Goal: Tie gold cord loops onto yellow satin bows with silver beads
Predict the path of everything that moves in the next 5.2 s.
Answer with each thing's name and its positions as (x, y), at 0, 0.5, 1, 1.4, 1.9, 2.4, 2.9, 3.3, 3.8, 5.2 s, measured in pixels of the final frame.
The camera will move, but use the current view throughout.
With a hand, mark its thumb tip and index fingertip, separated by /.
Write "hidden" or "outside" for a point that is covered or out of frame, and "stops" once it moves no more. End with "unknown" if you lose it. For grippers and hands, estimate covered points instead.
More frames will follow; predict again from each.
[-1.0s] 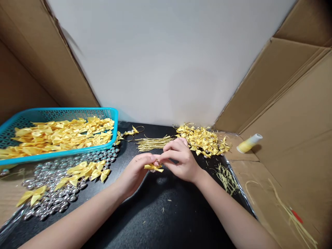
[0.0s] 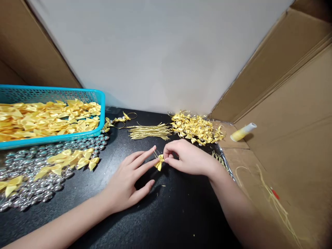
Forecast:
yellow satin bow with silver bead: (160, 162) (162, 169) (164, 171) (164, 169) (167, 169) (169, 167) (171, 172) (172, 180) (172, 182) (171, 183)
thin gold cord: (156, 154) (156, 165) (164, 165) (165, 163) (166, 162) (167, 159) (168, 158) (172, 159) (176, 155) (171, 173)
left hand: (151, 178)/(161, 160) (146, 191)/(157, 174) (165, 169)/(163, 170) (165, 167)/(163, 171) (168, 164)/(166, 168) (168, 164)/(166, 168) (168, 168)/(169, 168) (171, 175)/(171, 171) (171, 177)/(171, 174) (169, 178)/(162, 173)
right hand: (168, 158)/(166, 164) (167, 165)/(166, 169) (168, 164)/(169, 168) (169, 162)/(170, 166) (169, 160)/(169, 164) (167, 159)/(166, 156) (167, 155)/(165, 153) (170, 148)/(171, 147) (177, 134)/(178, 134) (170, 177)/(170, 174)

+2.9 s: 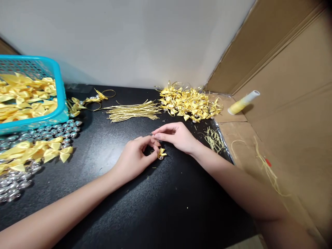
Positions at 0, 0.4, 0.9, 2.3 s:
yellow satin bow with silver bead: (162, 154) (163, 161) (163, 164) (162, 165)
thin gold cord: (156, 140) (160, 141) (165, 135) (162, 155)
left hand: (158, 150)/(158, 150) (161, 157)/(162, 153) (162, 159)/(162, 156) (159, 160)/(150, 157)
right hand: (153, 137)/(152, 135) (156, 128)/(158, 127) (162, 111)/(165, 110) (160, 160)/(161, 156)

